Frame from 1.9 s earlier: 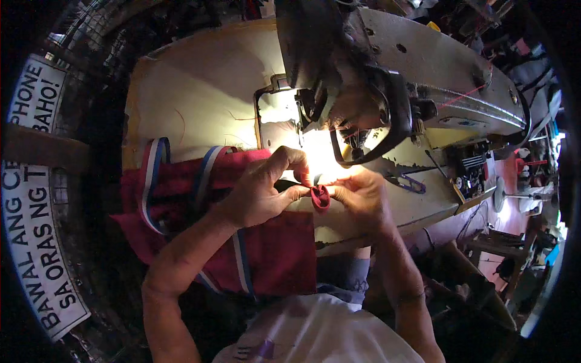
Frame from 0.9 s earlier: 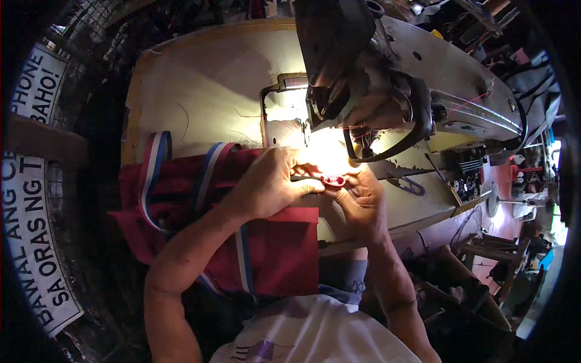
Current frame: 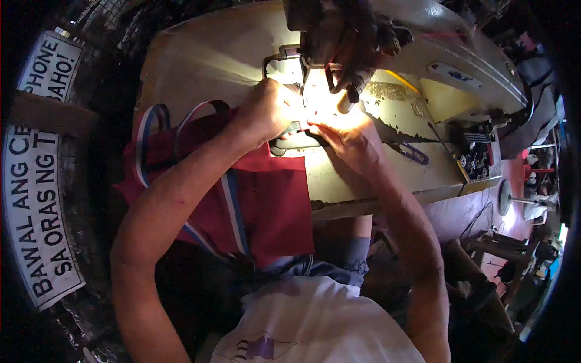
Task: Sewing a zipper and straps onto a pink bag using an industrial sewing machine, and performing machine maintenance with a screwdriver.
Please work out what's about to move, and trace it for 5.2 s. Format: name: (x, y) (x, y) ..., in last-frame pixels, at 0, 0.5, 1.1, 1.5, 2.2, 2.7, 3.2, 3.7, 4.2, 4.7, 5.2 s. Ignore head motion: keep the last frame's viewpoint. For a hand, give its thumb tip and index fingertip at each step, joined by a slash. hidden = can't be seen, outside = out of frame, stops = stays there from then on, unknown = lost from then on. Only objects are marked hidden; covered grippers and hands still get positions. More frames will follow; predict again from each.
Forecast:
dark pink bag with zipper and striped straps: (225, 189) (226, 184) (226, 185) (229, 183) (234, 181) (230, 182) stops
left hand: (305, 115)/(305, 117) (298, 109)/(300, 110) (296, 112)/(295, 104) (289, 133)/(296, 124) (293, 133)/(302, 123) (282, 135)/(296, 127) (276, 135)/(294, 125) (282, 134)/(294, 123) (282, 135)/(302, 125) (287, 141)/(305, 127) (295, 143)/(303, 130)
right hand: (318, 133)/(314, 123) (319, 130)/(313, 120) (322, 131)/(306, 121) (320, 130)/(300, 111) (317, 133)/(307, 118) (318, 133)/(301, 114) (319, 143)/(303, 120) (321, 144)/(305, 121) (325, 145)/(318, 123) (325, 135)/(321, 123) (332, 136)/(324, 126)

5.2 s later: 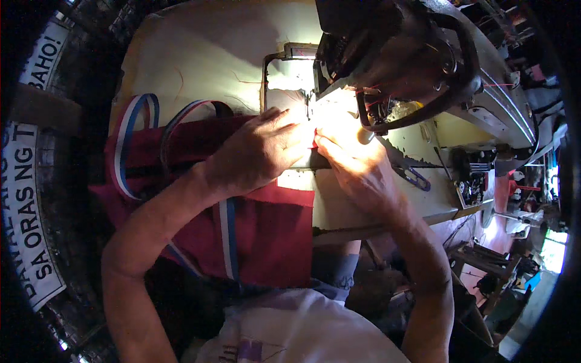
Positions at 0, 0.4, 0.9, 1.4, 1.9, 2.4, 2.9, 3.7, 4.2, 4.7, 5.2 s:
dark pink bag with zipper and striped straps: (213, 201) (213, 203) (209, 190) (212, 190) (210, 191) (213, 189) (211, 189) (211, 191) (212, 192) (218, 185) (218, 181)
small pink fabric tab: (313, 139) (313, 136) (307, 126) (309, 121) (309, 121) (309, 119) (308, 118) hidden hidden hidden hidden
left hand: (294, 161)/(304, 146) (295, 158)/(308, 144) (286, 145)/(301, 130) (287, 143)/(302, 124) (285, 141)/(301, 124) (289, 138)/(303, 120) (289, 141)/(307, 121) (287, 140)/(306, 123) (293, 138)/(314, 122) (294, 135)/(309, 119) (297, 132)/(307, 115)
right hand: (334, 153)/(327, 143) (327, 156)/(321, 139) (314, 148)/(317, 138) (320, 148)/(316, 137) (321, 144)/(319, 132) (348, 160)/(348, 143) (454, 180)/(465, 169) (336, 162)/(330, 144) (329, 150)/(324, 134) (546, 146)/(549, 128) (521, 99)/(525, 97)

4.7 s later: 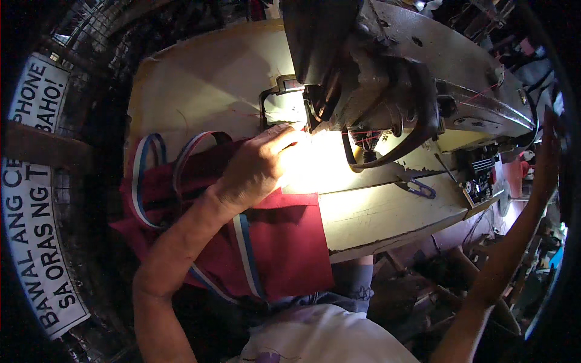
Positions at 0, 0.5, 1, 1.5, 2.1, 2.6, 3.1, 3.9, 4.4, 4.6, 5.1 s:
dark pink bag with zipper and striped straps: (231, 220) (231, 216) (231, 217) (230, 217) (232, 217) (231, 221) (235, 227) (251, 245) (252, 244) (252, 242) (259, 244)
left hand: (296, 166)/(308, 150) (299, 162)/(306, 146) (301, 156)/(304, 142) (299, 157)/(304, 144) (300, 157)/(304, 143) (301, 157)/(303, 146) (303, 155)/(306, 146) (295, 156)/(298, 153) (297, 157)/(309, 150) (294, 161)/(305, 151) (295, 164)/(305, 158)
right hand: (546, 126)/(546, 105) (515, 80)/(519, 77) (523, 88)/(523, 79) (538, 131)/(538, 118) (535, 117)/(534, 105) (531, 125)/(532, 116) (518, 136)/(523, 132) (326, 173)/(319, 161) (324, 182)/(317, 163) (323, 181)/(316, 163) (321, 182)/(316, 170)

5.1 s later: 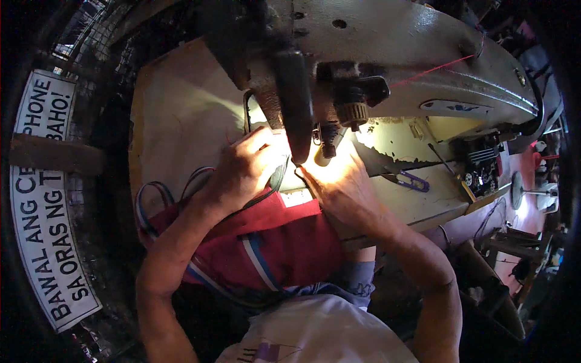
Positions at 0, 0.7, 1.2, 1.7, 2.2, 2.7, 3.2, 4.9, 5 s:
dark pink bag with zipper and striped straps: (245, 236) (255, 241) (256, 241) (248, 241) (253, 243) (252, 237) (252, 237) (255, 231) (255, 230)
black sewing machine handwheel: (539, 111) (539, 111) (539, 111) (539, 111) (539, 111) (539, 111) (539, 111) (539, 111) (538, 98)
left hand: (279, 160)/(287, 154) (283, 158)/(289, 146) (282, 155)/(289, 149) (287, 154)/(292, 147) (285, 159)/(294, 149) (284, 157)/(291, 149) (285, 153)/(290, 145) (283, 145)/(286, 134) (284, 145)/(287, 134)
right hand: (306, 175)/(301, 164) (318, 177)/(315, 169) (317, 171)/(312, 166) (308, 163)/(312, 157) (312, 156)/(309, 148) (310, 153)/(306, 139) (308, 147)/(306, 136) (535, 127)/(539, 116) (545, 110)/(547, 98)

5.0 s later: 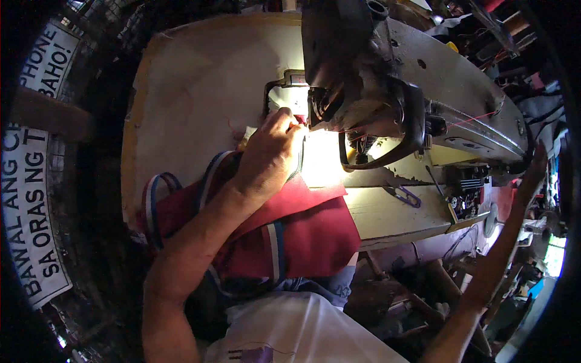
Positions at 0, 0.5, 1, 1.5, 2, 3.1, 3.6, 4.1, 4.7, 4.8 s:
dark pink bag with zipper and striped straps: (256, 223) (256, 227) (251, 220) (260, 217) (251, 219) (315, 225) stops
left hand: (298, 143)/(303, 133) (301, 138)/(304, 132) (297, 131)/(304, 127) (300, 124)/(303, 122) (292, 144)/(305, 138) (304, 165)/(311, 159) (294, 167)/(304, 157) (301, 172)/(311, 157) stops
right hand: (534, 154)/(538, 144) (526, 158)/(530, 151) (526, 154)/(523, 145) (347, 195)/(358, 180) (301, 172)/(306, 149) (339, 168)/(346, 166) (346, 165)/(338, 156) (338, 172)/(346, 171) (341, 167)/(346, 165) (341, 166)/(346, 165)

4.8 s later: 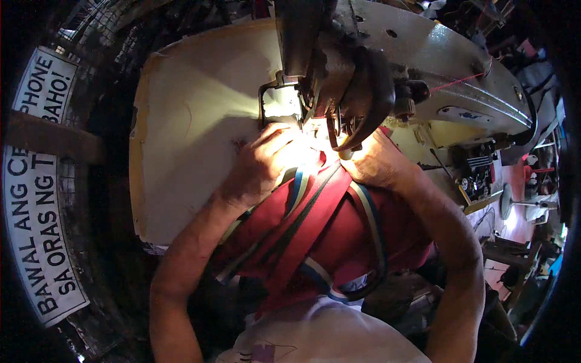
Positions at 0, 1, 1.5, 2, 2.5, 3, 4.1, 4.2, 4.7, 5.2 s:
dark pink bag with zipper and striped straps: (320, 223) (323, 221) (323, 220) (323, 219) (323, 219) (327, 217) (325, 212) (324, 213) (324, 210) (327, 218)
left hand: (305, 165)/(312, 153) (302, 162)/(308, 150) (304, 161)/(311, 150) (307, 154)/(312, 147) (313, 160)/(307, 146) (311, 162)/(306, 142) (306, 156)/(301, 140) (304, 154)/(300, 139) (299, 142)/(300, 133) (301, 142)/(300, 127)
right hand: (343, 160)/(348, 158) (344, 158)/(352, 157) (344, 159)/(351, 158) (343, 156)/(351, 156) (374, 173)/(356, 159) (529, 73)/(526, 62) (523, 82)/(523, 79) (524, 86)/(524, 81) (533, 119)/(537, 110) (525, 128)/(533, 121)

